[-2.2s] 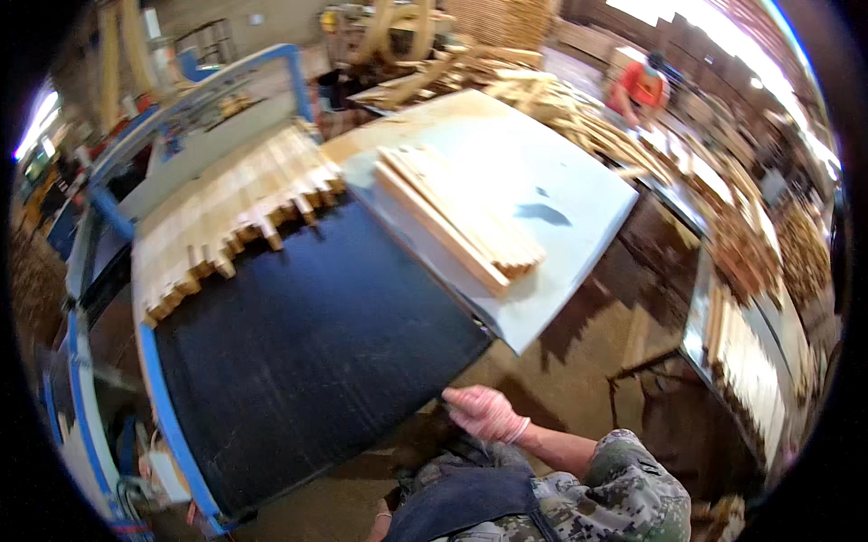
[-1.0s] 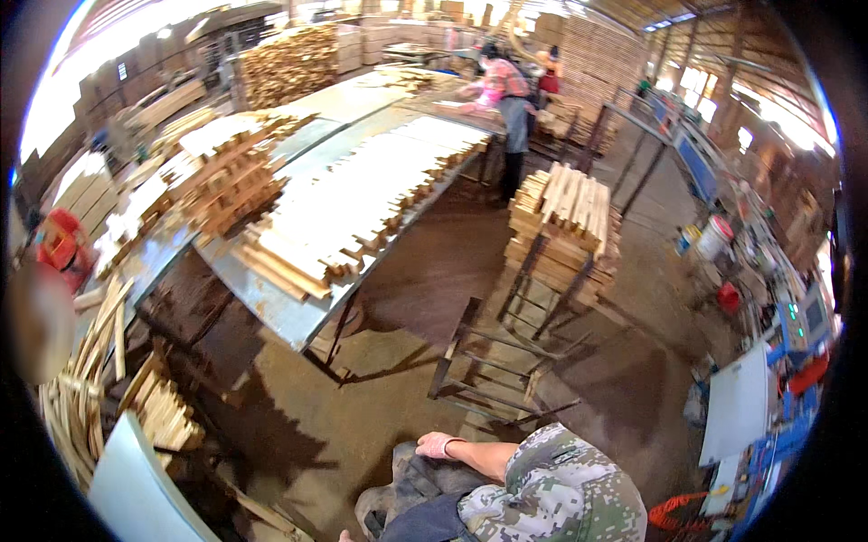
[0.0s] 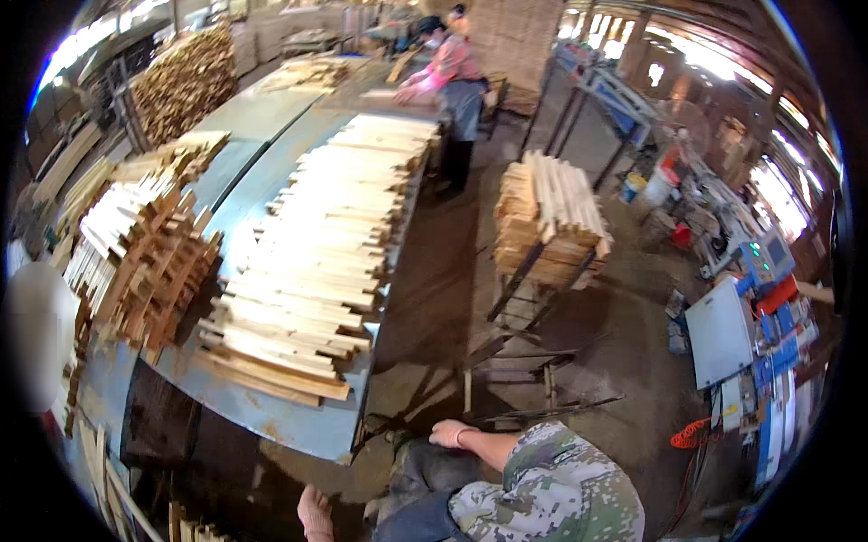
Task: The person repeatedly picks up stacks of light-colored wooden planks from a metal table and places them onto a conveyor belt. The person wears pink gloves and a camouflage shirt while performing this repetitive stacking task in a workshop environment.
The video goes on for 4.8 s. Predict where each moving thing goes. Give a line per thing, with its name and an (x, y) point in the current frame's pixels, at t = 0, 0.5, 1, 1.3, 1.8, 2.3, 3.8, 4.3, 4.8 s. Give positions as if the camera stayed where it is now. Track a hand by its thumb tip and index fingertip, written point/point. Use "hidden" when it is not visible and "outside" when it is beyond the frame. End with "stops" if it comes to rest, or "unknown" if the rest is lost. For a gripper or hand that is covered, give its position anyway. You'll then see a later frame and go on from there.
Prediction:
wide batch of pale wooden planks: (287, 328) (287, 328) (289, 309) (277, 315) (270, 328) (267, 344) outside hidden hidden
left hand: (312, 484)/(312, 494) (299, 424)/(299, 429) (285, 400)/(293, 407) (274, 414)/(284, 422) (238, 404)/(224, 411) (254, 416)/(236, 430) outside unknown
right hand: (432, 441)/(435, 437) (404, 311)/(419, 294) (389, 263)/(402, 258) (391, 305)/(396, 303) (331, 287)/(331, 276) (333, 304)/(334, 304) (211, 460)/(212, 457) outside unknown

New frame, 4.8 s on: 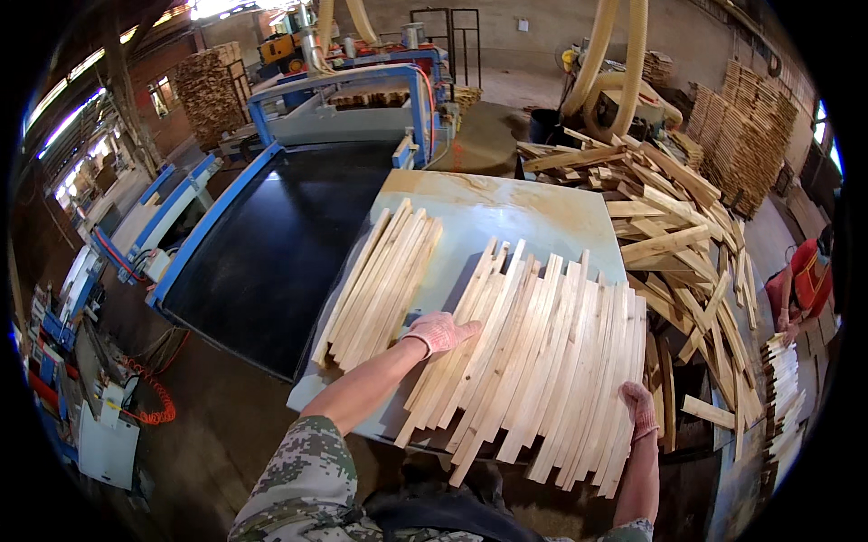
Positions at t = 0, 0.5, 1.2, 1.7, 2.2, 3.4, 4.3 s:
small stack of wooden planks: (380, 287) (382, 283) (233, 259) (207, 243) hidden hidden hidden
wide batch of pale wooden planks: (532, 363) (494, 327) (301, 281) (266, 265) (271, 251) hidden hidden
left hand: (479, 329)/(445, 326) (367, 289)/(343, 271) (234, 265)/(221, 256) (213, 264)/(202, 256) (251, 232)/(261, 227) (506, 471)/(494, 471) (562, 468)/(552, 463)
right hand: (631, 386)/(629, 389) (596, 347)/(591, 347) (379, 291)/(382, 289) (292, 276)/(300, 275) (282, 324)/(287, 316) outside outside

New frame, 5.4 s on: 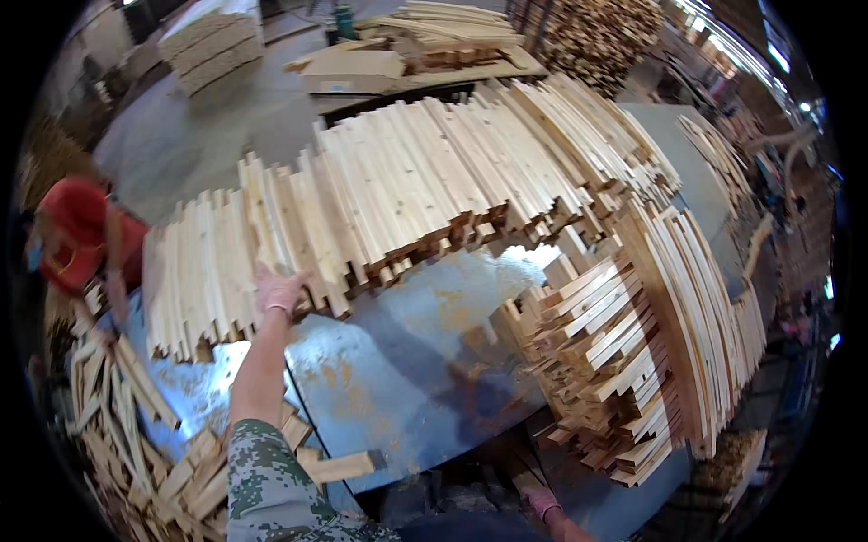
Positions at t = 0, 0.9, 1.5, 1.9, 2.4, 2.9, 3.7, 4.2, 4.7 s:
handful of wooden strips: (282, 233) (423, 250) (683, 466) (650, 392) (658, 391) (661, 320) stops
wide batch of pale wooden planks: (224, 264) (224, 264) (224, 264) (224, 264) (224, 264) (224, 264) (224, 264) (224, 264) (278, 256)
left hand: (306, 275)/(264, 263) (373, 385)/(335, 301) (605, 465)/(670, 430) (618, 303)/(663, 289) (619, 346)/(667, 304) (475, 375)/(454, 334) (251, 344)/(229, 347) (252, 336)/(229, 341) (248, 337)/(234, 335)
right hand: (523, 491)/(522, 497) (497, 469)/(497, 470) (517, 480)/(514, 480) (500, 479)/(497, 481) (511, 472)/(509, 474) (488, 448)/(494, 435) (358, 339)/(381, 306) (348, 310)/(379, 282) (353, 310)/(374, 294)

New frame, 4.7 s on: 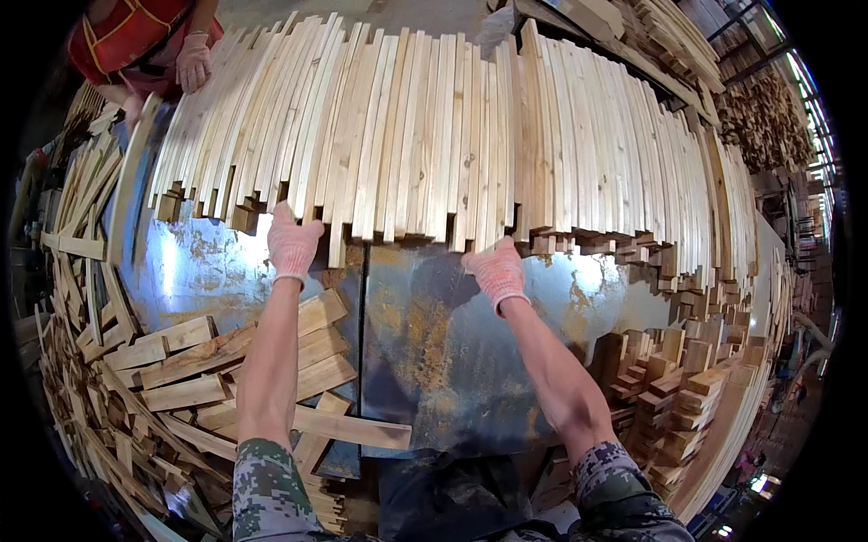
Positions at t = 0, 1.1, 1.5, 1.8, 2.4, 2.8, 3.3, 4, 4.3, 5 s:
wide batch of pale wooden planks: (414, 142) (390, 276) (383, 300) (368, 368) outside outside outside outside outside outside
left hand: (313, 225)/(292, 213) (315, 295)/(302, 271) (304, 333)/(286, 297) (313, 452)/(275, 407) outside outside outside outside outside outside
right hand: (471, 257)/(498, 248) (477, 288)/(495, 305) (475, 311)/(489, 316) (483, 356)/(490, 344) (360, 519)/(372, 493) outside outside outside outside outside

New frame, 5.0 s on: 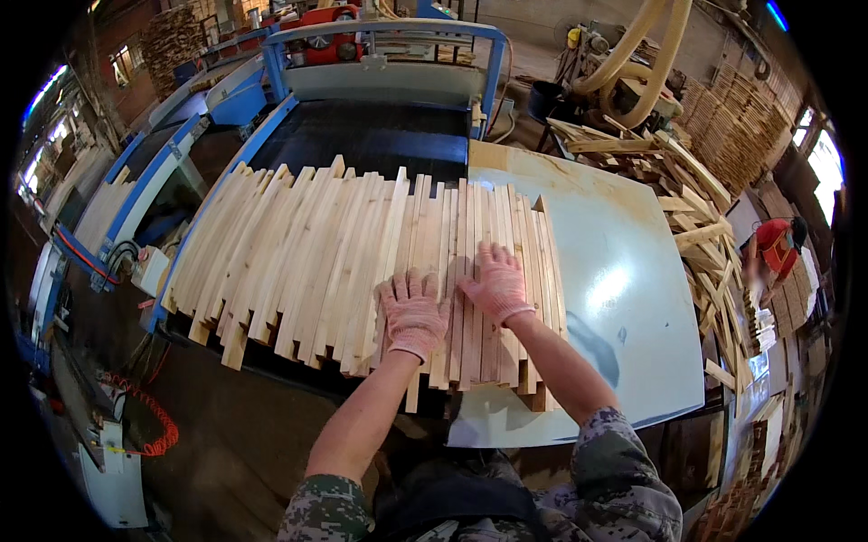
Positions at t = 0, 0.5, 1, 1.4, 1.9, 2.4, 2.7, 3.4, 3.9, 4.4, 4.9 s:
wide batch of pale wooden planks: (323, 264) (323, 264) (308, 264) (289, 251) (289, 251) (289, 251) (289, 251) hidden hidden hidden hidden
wide batch of pale wooden planks: (468, 282) (422, 275) (409, 279) (414, 276) (415, 264) (441, 155) (441, 155) hidden hidden hidden hidden
left hand: (446, 300)/(429, 272) (441, 305)/(422, 276) (353, 303)/(326, 268) (171, 272)/(143, 259) (156, 276)/(142, 264) (296, 430)/(291, 427) (309, 441)/(306, 442) (430, 442)/(424, 440) (506, 472)/(501, 466) (570, 498)/(562, 498) outside
right hand: (466, 276)/(488, 240) (478, 264)/(491, 239) (488, 266)/(504, 241) (439, 294)/(469, 271) (443, 291)/(468, 277) (422, 341)/(448, 327) (400, 439)/(405, 427) (452, 535)/(445, 535) outside/(489, 541) outside outside

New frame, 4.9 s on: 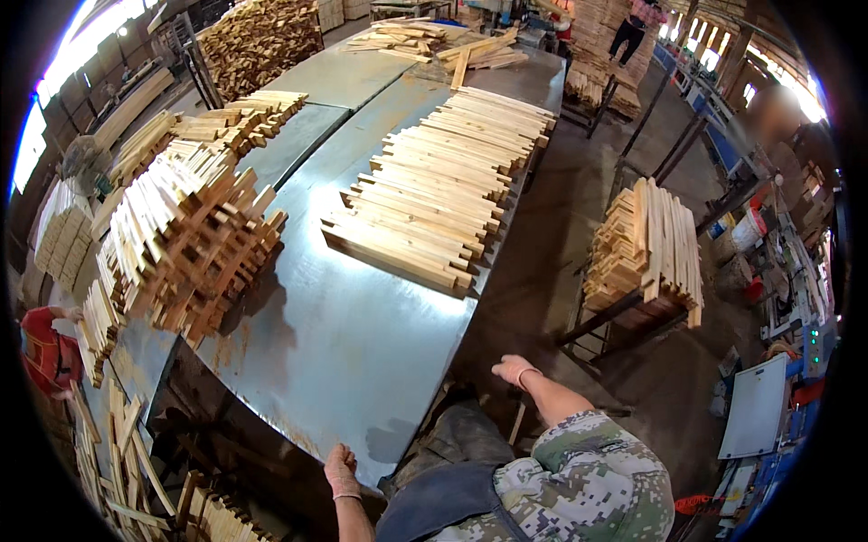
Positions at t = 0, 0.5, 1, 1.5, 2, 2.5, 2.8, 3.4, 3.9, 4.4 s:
wide batch of knotty wooden planks: (420, 217) (420, 217) (414, 214) (394, 258) (394, 265) (378, 344) (330, 427) outside outside outside
left hand: (341, 446)/(342, 455) (381, 398)/(385, 408) (365, 323)/(349, 317) (342, 300)/(327, 301) (355, 298)/(350, 305) (346, 399)/(346, 397) (316, 490)/(312, 479) unknown
right hand: (495, 369)/(502, 364) (495, 214)/(511, 199) (493, 203)/(503, 198) (457, 207)/(459, 202) (453, 232)/(451, 235) (437, 288)/(434, 294) (385, 340)/(384, 337) outside outside outside

